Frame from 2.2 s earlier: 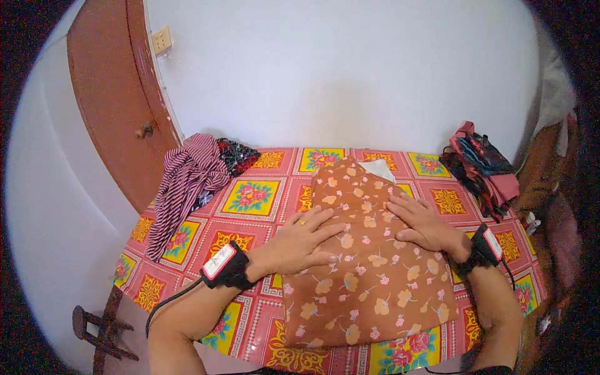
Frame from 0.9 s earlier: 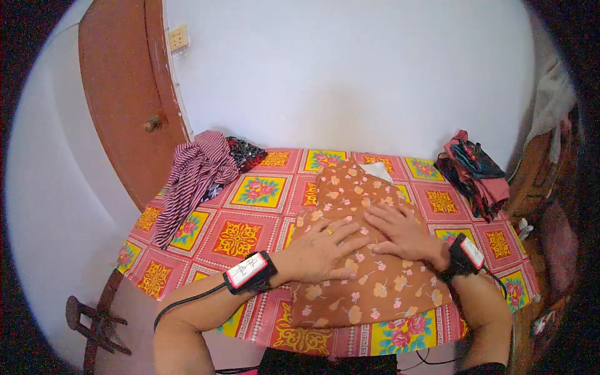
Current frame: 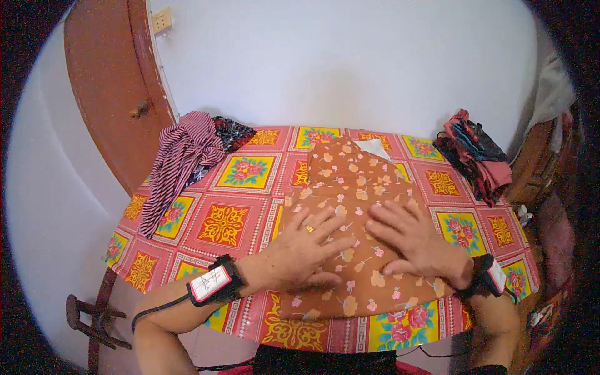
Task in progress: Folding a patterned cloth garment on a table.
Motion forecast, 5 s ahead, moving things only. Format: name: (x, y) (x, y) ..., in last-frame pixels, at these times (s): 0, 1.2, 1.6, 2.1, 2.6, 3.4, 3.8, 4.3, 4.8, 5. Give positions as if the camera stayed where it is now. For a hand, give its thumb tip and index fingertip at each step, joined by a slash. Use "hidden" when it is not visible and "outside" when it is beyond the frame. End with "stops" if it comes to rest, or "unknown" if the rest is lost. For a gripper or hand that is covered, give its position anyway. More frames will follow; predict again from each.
left hand: (336, 278)/(350, 238) (331, 257)/(339, 219) (326, 260)/(338, 220) (274, 193)/(268, 174) (338, 321)/(368, 287) (340, 335)/(377, 301) (342, 343)/(380, 298) (347, 344)/(381, 299) stops
right hand: (383, 270)/(374, 220) (387, 242)/(384, 200) (403, 221)/(398, 193) (431, 203)/(436, 178) (377, 289)/(361, 240) (434, 201)/(435, 173) (332, 279)/(303, 245) (312, 214)/(299, 185) (348, 200)/(335, 161) (353, 283)/(332, 229)

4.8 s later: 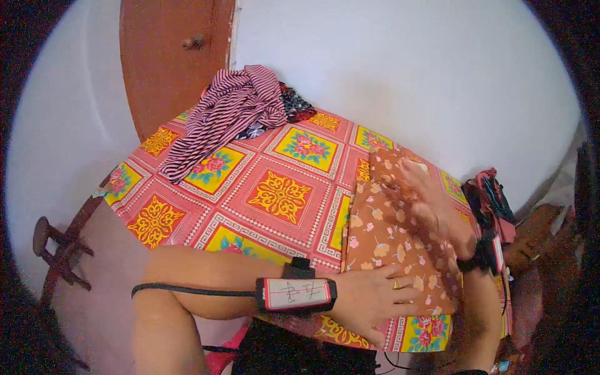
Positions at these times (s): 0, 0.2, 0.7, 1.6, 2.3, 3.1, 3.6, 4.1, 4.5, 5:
left hand: (378, 343)/(419, 306) (378, 344)/(419, 308) (373, 346)/(416, 309) (371, 347)/(412, 308) (367, 346)/(414, 309) (368, 343)/(414, 309) (370, 340)/(414, 311) (369, 353)/(414, 315) (371, 355)/(417, 313) (375, 335)/(416, 312)
right hand: (409, 211)/(405, 172) (400, 287)/(390, 233) (399, 261)/(391, 216) (435, 184)/(434, 175) (431, 189)/(431, 191) (424, 186)/(426, 186) (419, 180)/(421, 181) (418, 180)/(421, 181) (421, 176)/(422, 177) (417, 182)/(420, 183)

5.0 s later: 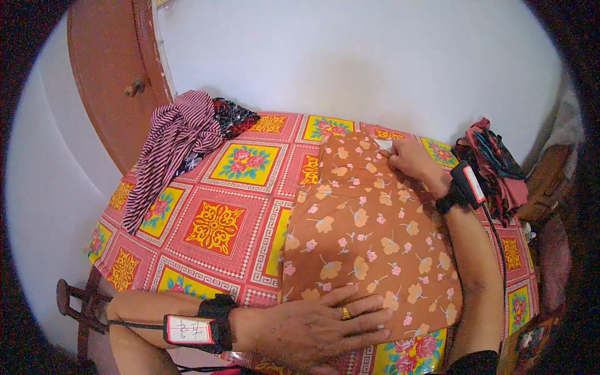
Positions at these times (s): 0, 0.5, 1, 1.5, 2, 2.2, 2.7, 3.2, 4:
right hand: (392, 160)/(398, 159) (393, 155)/(397, 152) (391, 149)/(397, 144) (362, 160)/(358, 135) (366, 167)/(361, 131) (388, 201)/(382, 159) (427, 239)/(429, 200) (424, 240)/(426, 199) (424, 234)/(423, 202)

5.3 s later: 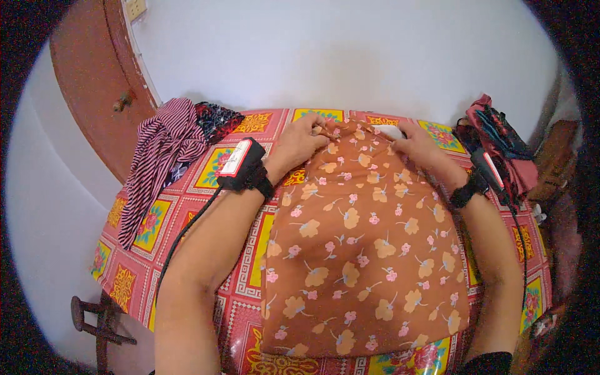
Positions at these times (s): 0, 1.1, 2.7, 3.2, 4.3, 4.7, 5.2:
brown floral garment: (364, 239) (380, 259) stops
left hand: (330, 140)/(326, 129) (306, 313)/(323, 289) (348, 312)/(371, 262) (352, 355)/(403, 311) (369, 244)/(381, 192) (349, 264)/(361, 208) (322, 263)/(334, 213)
right hand: (393, 148)/(396, 139) (478, 281)/(482, 241) (391, 276)/(382, 217) (451, 187)/(444, 160) (401, 233)/(402, 183) (408, 227)/(407, 181) (416, 221)/(416, 184)

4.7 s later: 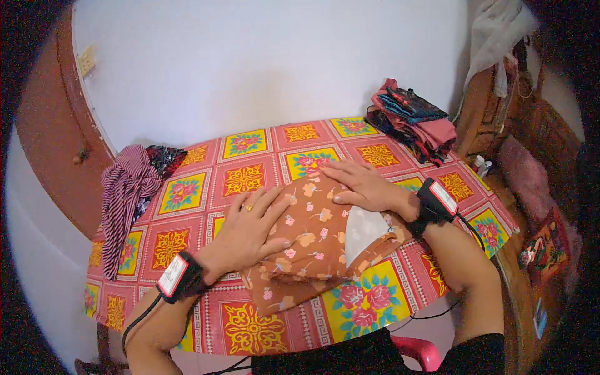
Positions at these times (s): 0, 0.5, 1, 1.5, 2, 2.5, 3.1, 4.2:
brown floral garment: (319, 236) (319, 236) (319, 232) (297, 232) (273, 249) stops
left hand: (289, 244)/(286, 198) (268, 249)/(266, 208) (295, 270)/(307, 238) (302, 290)/(296, 267) (288, 264)/(292, 223) (279, 251)/(273, 207) (269, 252)/(270, 211) (328, 328)/(346, 288)
right hand: (332, 204)/(322, 170) (338, 198)/(333, 170) (344, 202)/(345, 172) (335, 213)/(335, 186) (334, 217)/(319, 186) (333, 220)/(318, 188) (335, 208)/(321, 175) (334, 207)/(326, 164)

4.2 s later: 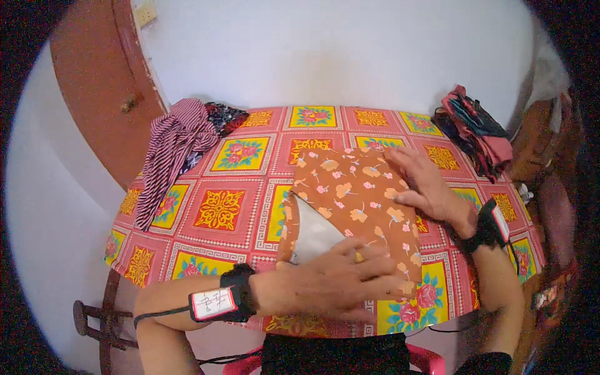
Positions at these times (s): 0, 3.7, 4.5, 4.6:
left hand: (371, 317)/(402, 279) (370, 236)/(382, 206) (386, 264)/(404, 218) (383, 263)/(402, 220)

